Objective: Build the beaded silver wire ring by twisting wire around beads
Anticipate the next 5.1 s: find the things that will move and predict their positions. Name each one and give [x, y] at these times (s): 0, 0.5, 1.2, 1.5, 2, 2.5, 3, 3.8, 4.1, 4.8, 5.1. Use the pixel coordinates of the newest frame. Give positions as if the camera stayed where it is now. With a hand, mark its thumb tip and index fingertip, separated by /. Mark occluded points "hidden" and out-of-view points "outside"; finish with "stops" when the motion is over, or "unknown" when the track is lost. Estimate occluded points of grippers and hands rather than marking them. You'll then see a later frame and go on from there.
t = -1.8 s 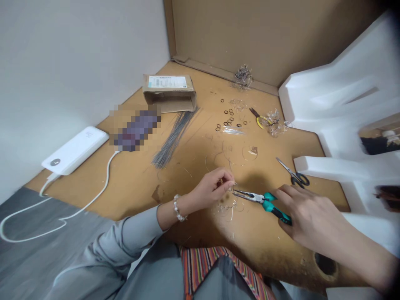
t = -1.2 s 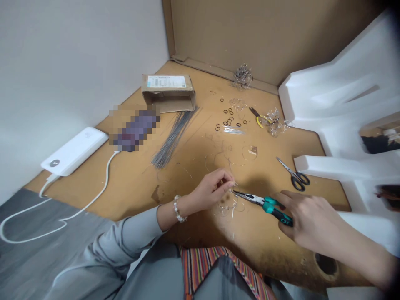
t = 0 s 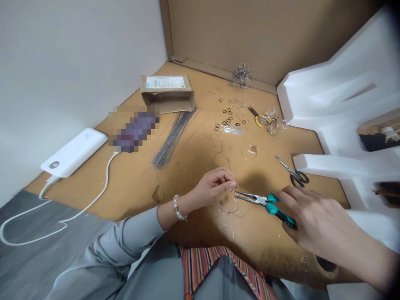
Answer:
green-handled needle-nose pliers: hidden hidden [269, 205] [270, 200] [269, 204] [280, 193] [250, 181] [257, 182] [257, 184] [254, 184] [253, 185]
beaded silver wire ring: [230, 203] [231, 201] [230, 203] [229, 195] [229, 197] [228, 196] [232, 200] [236, 193] [236, 192] [231, 194] [231, 195]
left hand: [237, 184]/[232, 190] [236, 189]/[236, 192] [237, 187]/[235, 191] [233, 179]/[228, 178] [234, 181]/[230, 183] [235, 185]/[231, 184] [235, 185]/[233, 186] [237, 182]/[233, 180] [235, 178]/[231, 176] [235, 182]/[233, 181] [237, 184]/[232, 182]

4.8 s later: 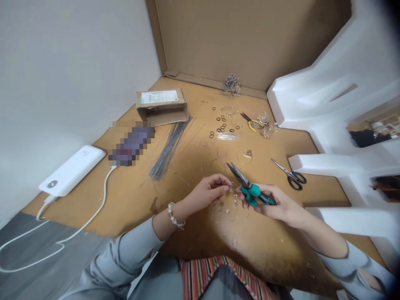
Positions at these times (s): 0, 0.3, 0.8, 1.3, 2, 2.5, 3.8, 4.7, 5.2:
green-handled needle-nose pliers: [249, 189] [248, 190] [258, 202] [251, 199] [251, 200] [252, 201] [264, 197] [264, 192] [264, 192]
beaded silver wire ring: [228, 201] [228, 201] [224, 192] [222, 190] [223, 191] [225, 192] [221, 186] [234, 193] [235, 194]
left hand: [231, 188]/[230, 187] [233, 190]/[229, 188] [227, 181]/[222, 181] [227, 181]/[222, 180] [226, 181]/[222, 180] [227, 181]/[223, 181] [222, 175]/[216, 174] [231, 188]/[228, 180] [231, 188]/[229, 192]
right hand: [253, 210]/[240, 199] [252, 209]/[240, 197] [272, 217]/[265, 197] [262, 210]/[260, 192] [263, 211]/[261, 195] [265, 214]/[260, 201] [270, 209]/[270, 197] [233, 190]/[229, 193] [245, 189]/[238, 191]

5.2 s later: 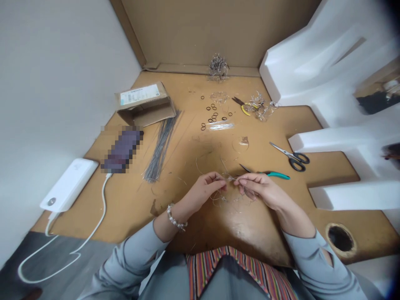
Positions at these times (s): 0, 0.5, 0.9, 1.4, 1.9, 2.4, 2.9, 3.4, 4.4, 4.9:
beaded silver wire ring: [229, 187] [230, 195] [230, 203] stops
curved piece of silver wire: hidden hidden hidden hidden hidden hidden hidden [229, 150] [231, 153] [243, 157]
small dark oval ring bead: hidden hidden hidden hidden hidden hidden [234, 131] [235, 135] [238, 145] [252, 147]
left hand: [227, 181]/[225, 185] [227, 181]/[226, 191] [229, 189]/[227, 188] [229, 188]/[228, 185] [230, 190]/[230, 188] [230, 191]/[231, 189] [219, 173]/[223, 170] [231, 148]/[230, 151] [236, 146]/[230, 147] [252, 148]/[241, 149]
right hand: [241, 180]/[235, 183] [243, 181]/[237, 182] [245, 149]/[245, 153] [223, 132]/[222, 124] unknown

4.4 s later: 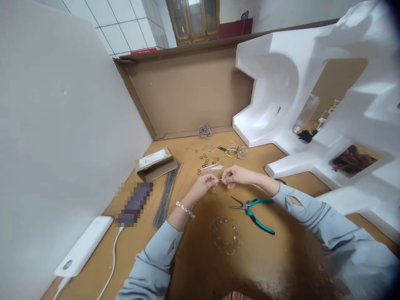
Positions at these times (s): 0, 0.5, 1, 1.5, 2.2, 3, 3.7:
green-handled needle-nose pliers: [248, 208] [248, 208] [248, 208] [248, 208] [250, 202] [251, 178] [250, 179]
right hand: [223, 183]/[223, 183] [225, 181]/[227, 180] [222, 179]/[225, 180] [219, 181]/[224, 180] [263, 207]/[253, 198] [257, 174]/[249, 167] [258, 171]/[248, 168]

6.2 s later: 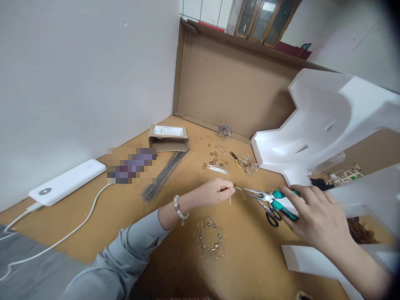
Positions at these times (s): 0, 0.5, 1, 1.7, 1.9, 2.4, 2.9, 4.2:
green-handled needle-nose pliers: [273, 199] [264, 206] [263, 208] [263, 208] [263, 208] [263, 209] [263, 213] [250, 220]
curved piece of silver wire: [238, 189] [237, 191] [237, 192] [237, 192] [237, 192] [238, 191] [239, 193] [242, 212]
left hand: [235, 191]/[222, 196] [237, 193]/[225, 200] [237, 194]/[225, 200] [237, 195]/[224, 200] [236, 196]/[224, 200] [238, 193]/[225, 199] [238, 195]/[226, 201] [238, 214]/[228, 217]
right hand: [282, 205]/[281, 190] [285, 205]/[270, 195] [284, 205]/[269, 197] [282, 205]/[268, 198] [283, 205]/[268, 198] [275, 213]/[267, 201] [278, 222]/[266, 209] [248, 209]/[242, 213]

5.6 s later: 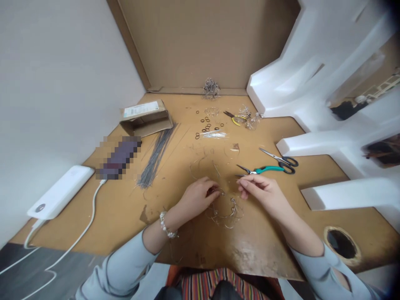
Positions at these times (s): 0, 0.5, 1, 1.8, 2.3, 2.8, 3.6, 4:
beaded silver wire ring: [224, 208] [224, 206] [221, 204] [219, 201] [218, 202] [220, 201] [222, 201] [226, 197]
curved piece of silver wire: [236, 180] [236, 182] [238, 184] [231, 188] [227, 188] [229, 186] [232, 185] [234, 187]
left hand: [218, 191]/[220, 190] [222, 189]/[220, 190] [223, 188]/[220, 189] [217, 181]/[217, 184] [215, 182]/[215, 185] [218, 184]/[217, 186] [220, 181]/[222, 185] [219, 181]/[226, 183]
right hand: [240, 182]/[238, 184] [244, 182]/[240, 185] [248, 185]/[244, 188] [240, 191]/[237, 195] [234, 190]/[233, 195] [237, 188]/[233, 192] [242, 186]/[239, 189] [245, 181]/[242, 184]

